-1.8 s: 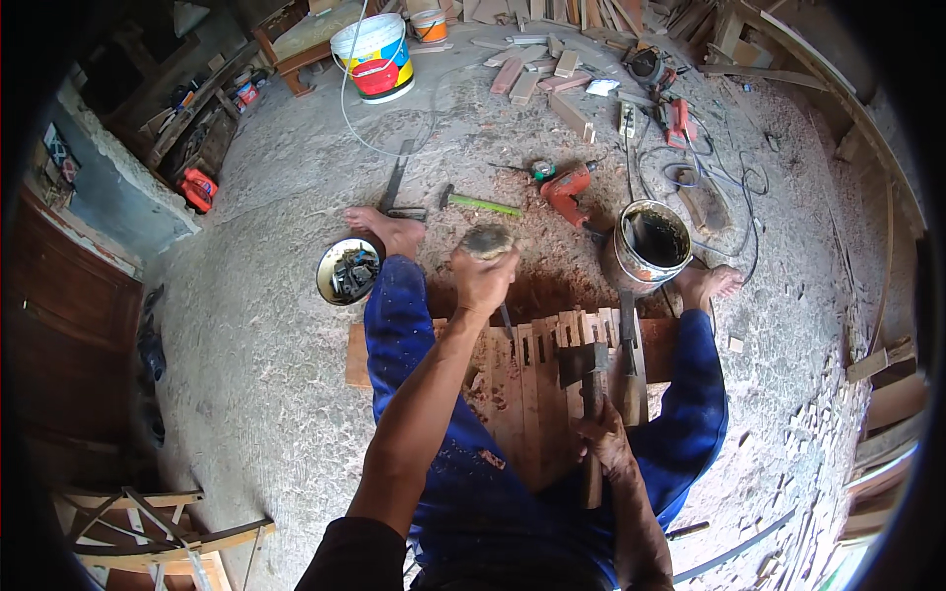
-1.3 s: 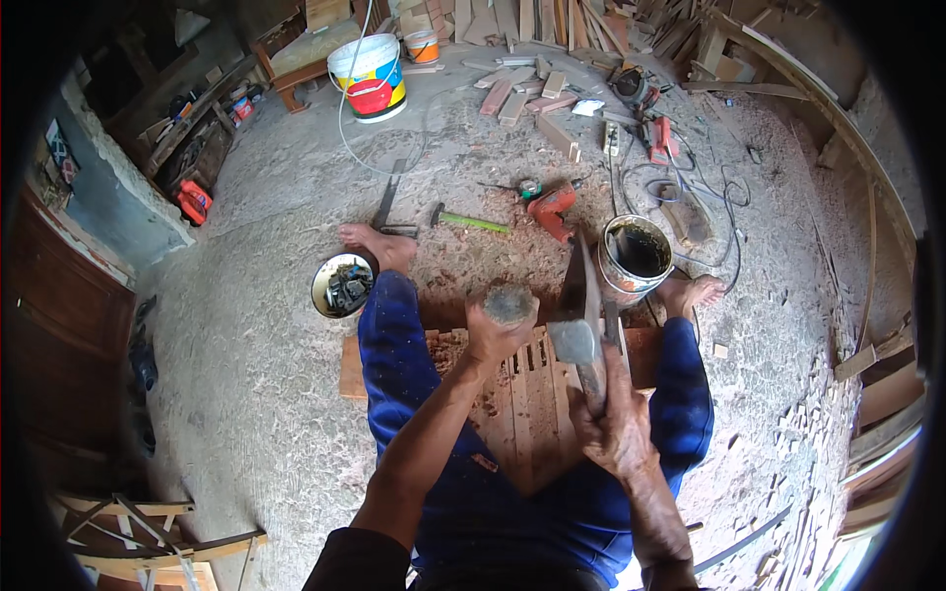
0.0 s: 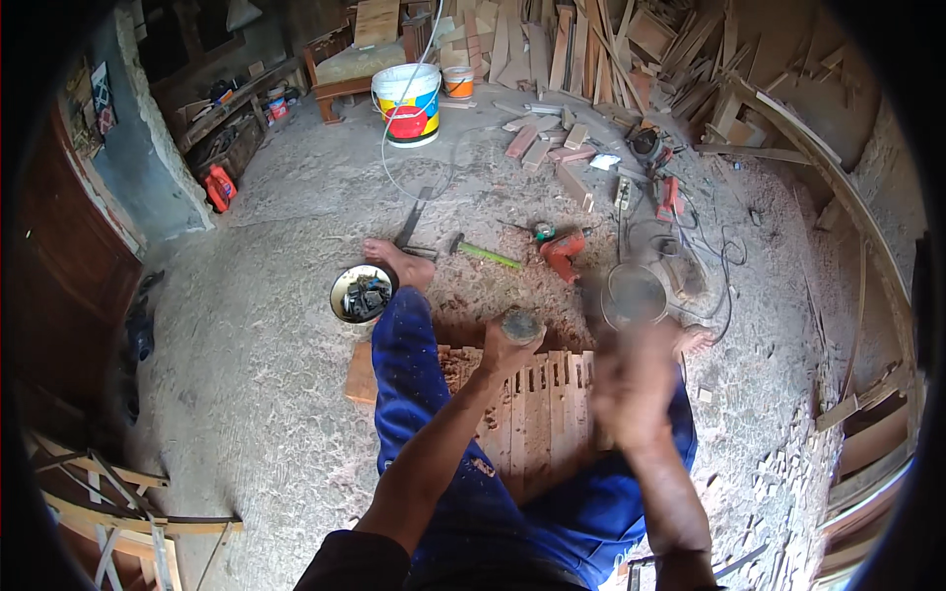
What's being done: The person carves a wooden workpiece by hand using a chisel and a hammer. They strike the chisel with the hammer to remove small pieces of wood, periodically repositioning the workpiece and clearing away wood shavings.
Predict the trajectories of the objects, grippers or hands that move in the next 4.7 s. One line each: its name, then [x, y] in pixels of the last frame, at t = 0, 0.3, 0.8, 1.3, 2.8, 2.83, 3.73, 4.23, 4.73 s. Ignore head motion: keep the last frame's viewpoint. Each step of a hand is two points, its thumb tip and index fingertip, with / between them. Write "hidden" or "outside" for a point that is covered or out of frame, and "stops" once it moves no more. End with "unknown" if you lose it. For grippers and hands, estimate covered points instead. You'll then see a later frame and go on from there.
hatchet with wooden handle: [618, 347] [604, 317] [563, 370] [583, 284] [541, 482] [542, 469] [596, 419] [594, 389] [550, 364]
chisel with thick, mushroomed wooden handle: [519, 331] [521, 337] [525, 387] [511, 302] [462, 230] [455, 233] [504, 326] [494, 328] [505, 369]
left hand: [542, 331]/[534, 319] [537, 334]/[535, 324] [514, 341]/[540, 339] [528, 295]/[522, 301] [480, 223]/[469, 203] [477, 229]/[466, 208] [533, 318]/[525, 333] [527, 322]/[519, 321] [542, 359]/[535, 346]
right hand: [606, 354]/[631, 289] [596, 387]/[618, 332] [580, 416]/[584, 368] [592, 331]/[601, 292] [568, 479]/[560, 471] [570, 464]/[559, 454] [573, 435]/[584, 425] [573, 415]/[587, 388] [576, 407]/[576, 357]

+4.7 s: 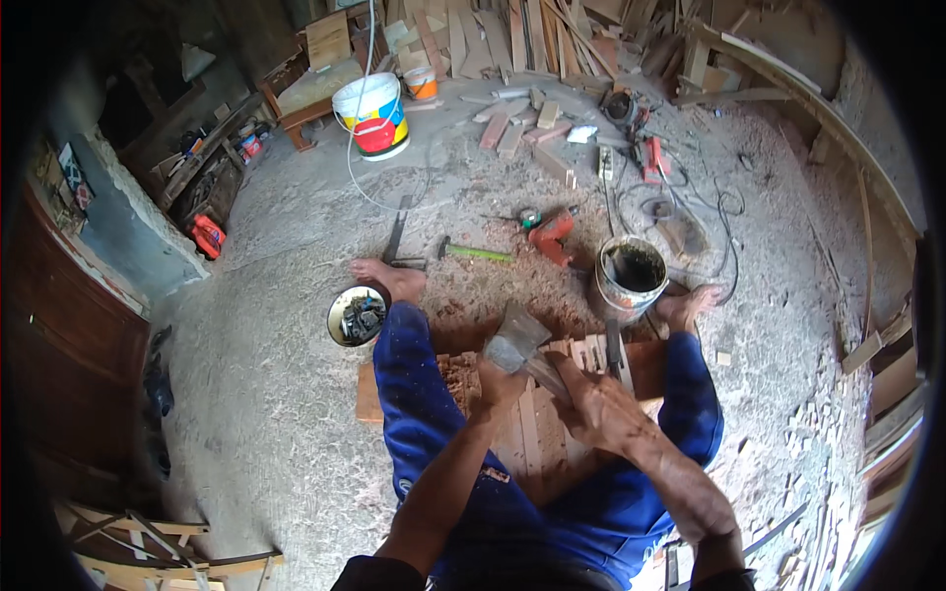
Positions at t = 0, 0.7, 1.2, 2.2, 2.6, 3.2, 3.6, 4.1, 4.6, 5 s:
hatchet with wooden handle: [538, 365] [574, 376] [581, 427] [579, 418] [523, 323] [520, 291] [515, 277] [515, 270] [519, 266] [546, 260]
chisel with thick, mushroomed wooden handle: [500, 372] [508, 345] [506, 353] [488, 322] [491, 380] [503, 324] [506, 317] [499, 304] [501, 305] [504, 312]
left hand: [535, 356]/[526, 344] [535, 335]/[526, 331] [540, 355]/[527, 355] [517, 313]/[507, 317] [471, 343]/[481, 331] [534, 304]/[523, 288] [529, 291]/[525, 287] [522, 296]/[518, 303] [519, 291]/[516, 298] [527, 303]/[517, 301]
right hand: [573, 405]/[564, 353] [576, 410]/[587, 367] [568, 458]/[570, 441] [563, 447]/[568, 425] [577, 381]/[544, 322] [567, 323]/[550, 297] [559, 313]/[546, 294] [551, 285]/[530, 264] [560, 291]/[551, 275] [569, 311]/[563, 279]

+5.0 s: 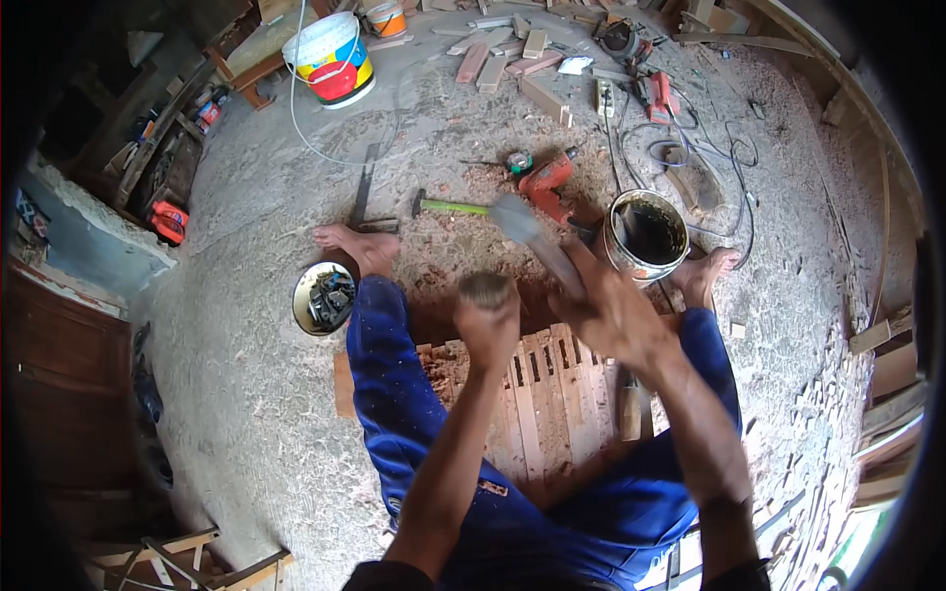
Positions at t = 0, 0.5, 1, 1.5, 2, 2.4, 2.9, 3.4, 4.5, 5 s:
hatchet with wooden handle: [544, 248] [587, 450] [584, 443] [614, 490] [614, 490] [614, 490] [584, 472] [569, 486] [628, 506] outside
chisel with thick, mushroomed wooden handle: [486, 303] [485, 283] [454, 238] [580, 416] [636, 366] [607, 409] stops
chisel with slim wooden handle: [630, 396] [630, 396] [630, 396] [631, 378] [680, 391] [488, 275] [494, 305] [497, 307] [512, 303] [496, 306]
left hand: [516, 282]/[503, 279] [500, 254]/[496, 267] [491, 219]/[473, 217] [589, 433]/[619, 412] [597, 371]/[625, 370] [510, 290]/[489, 265] [528, 320]/[500, 282] [540, 305]/[514, 284] [537, 301]/[528, 297] [524, 313]/[511, 291]
right hand: [572, 302]/[564, 259] [571, 478]/[574, 458] [579, 465]/[601, 431] [621, 397]/[613, 374] [669, 387]/[665, 379] [596, 386]/[602, 359] [574, 465]/[598, 431] [561, 488]/[568, 457] [592, 445]/[608, 403] [594, 423]/[590, 312]

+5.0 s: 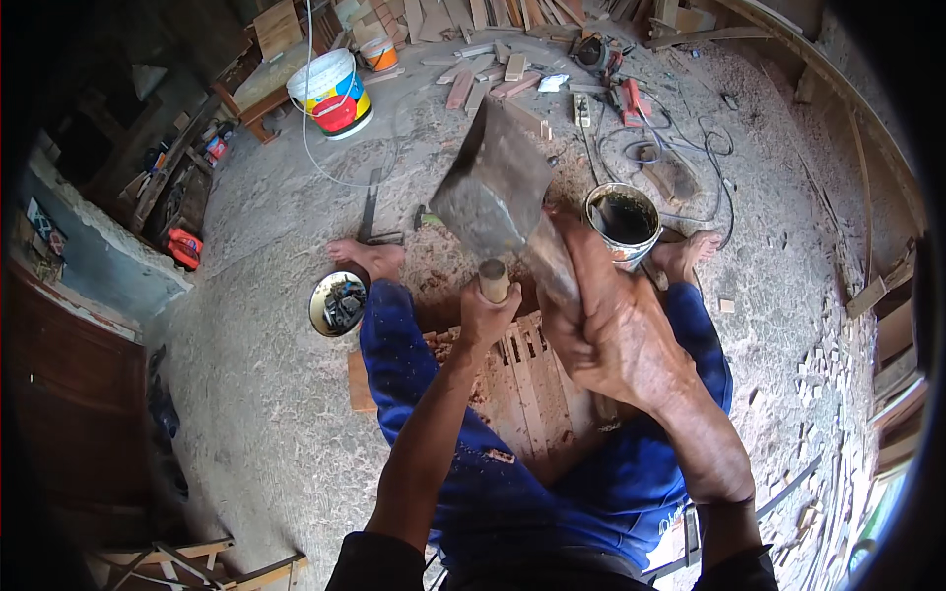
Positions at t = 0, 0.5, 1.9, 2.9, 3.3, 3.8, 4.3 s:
hatchet with wooden handle: [529, 229] [549, 311] [559, 356] [490, 342] [511, 346] [446, 327] [454, 275]
chisel with slim wooden handle: [494, 285] [493, 272] [475, 292] [475, 319] [477, 309] [480, 341] [492, 315]
left hand: [518, 292]/[507, 275] [520, 276]/[515, 267] [499, 284]/[488, 287] [504, 312]/[494, 317] [502, 299]/[491, 304] [500, 319]/[496, 306] [518, 303]/[508, 295]
right hand: [569, 337]/[551, 245] [566, 357]/[566, 307] [582, 388]/[586, 349] [572, 372]/[558, 320] [570, 372]/[566, 321] [566, 365]/[527, 307] [567, 339]/[535, 271]

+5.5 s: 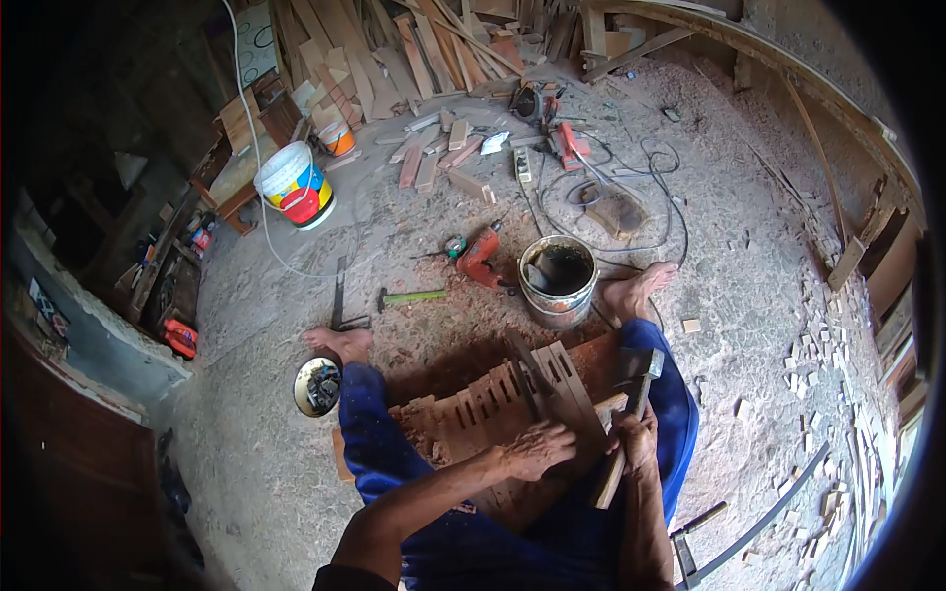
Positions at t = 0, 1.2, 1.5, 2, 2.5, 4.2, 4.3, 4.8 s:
hatchet with wooden handle: [639, 406] [599, 417] [599, 415] [597, 416] [466, 345] [517, 402] [460, 334] [411, 337]
chisel with thick, mushroomed wooden handle: [538, 417] [423, 365] [416, 375] [418, 385] [435, 387] [430, 376] [420, 370] [435, 387]
left hand: [541, 466]/[563, 456] [448, 370]/[427, 354] [443, 362]/[428, 360] [444, 371]/[438, 377] [458, 376]/[450, 377] [452, 368]/[441, 369] [443, 355]/[436, 354] [458, 377]/[448, 367]
right hand: [619, 413]/[624, 397] [584, 431]/[590, 403] [584, 432]/[588, 403] [581, 432]/[586, 410] [461, 401]/[457, 346] [509, 434]/[514, 383] [480, 374]/[458, 316] [475, 394]/[426, 335]

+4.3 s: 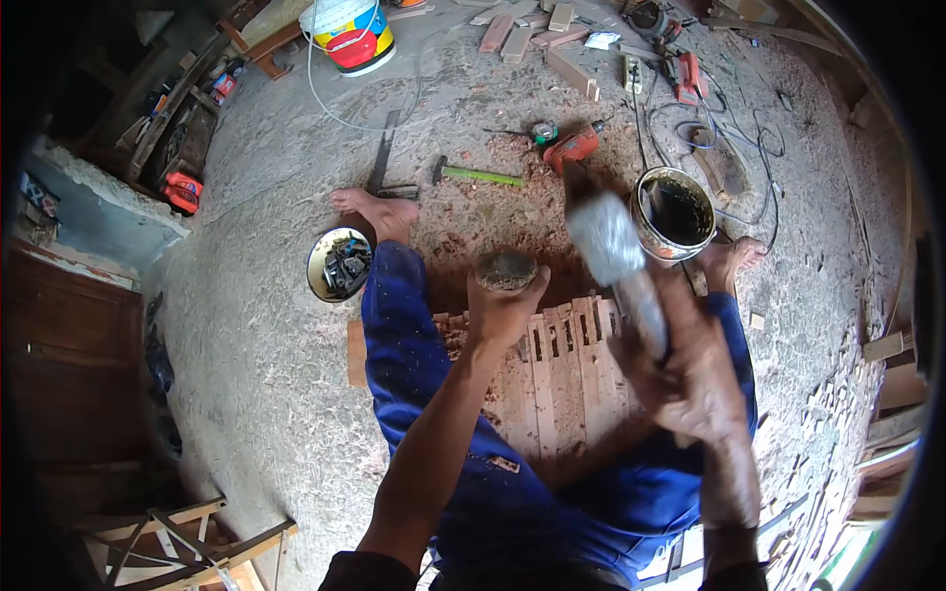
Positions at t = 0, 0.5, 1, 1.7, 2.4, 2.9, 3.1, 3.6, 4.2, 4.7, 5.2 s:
hatchet with wooden handle: [628, 281] [551, 259] [542, 288] [632, 402] [607, 434] [557, 471] [545, 384] [552, 328] [526, 271] [532, 235] [539, 211]
chisel with thick, mushroomed wooden handle: [507, 284] [519, 311] [513, 325] [497, 317] [497, 394] [493, 445] [498, 405] [507, 317] [504, 286] [514, 269] [516, 256]
left hand: [544, 273]/[533, 269] [552, 307]/[546, 291] [550, 312]/[537, 310] [546, 297]/[526, 300] [533, 373]/[515, 372] [527, 389]/[546, 378] [508, 354]/[534, 326] [547, 265]/[544, 245] [523, 239]/[522, 234] [543, 232]/[537, 219] [545, 240]/[541, 240]
right hand: [635, 343]/[638, 255] [617, 367]/[582, 266] [614, 350]/[616, 310] [605, 427]/[618, 381] [594, 456]/[620, 406] [580, 480]/[578, 455] [582, 428]/[575, 399] [602, 379]/[595, 338] [591, 316]/[575, 268] [595, 293]/[585, 245] [598, 268]/[586, 222]

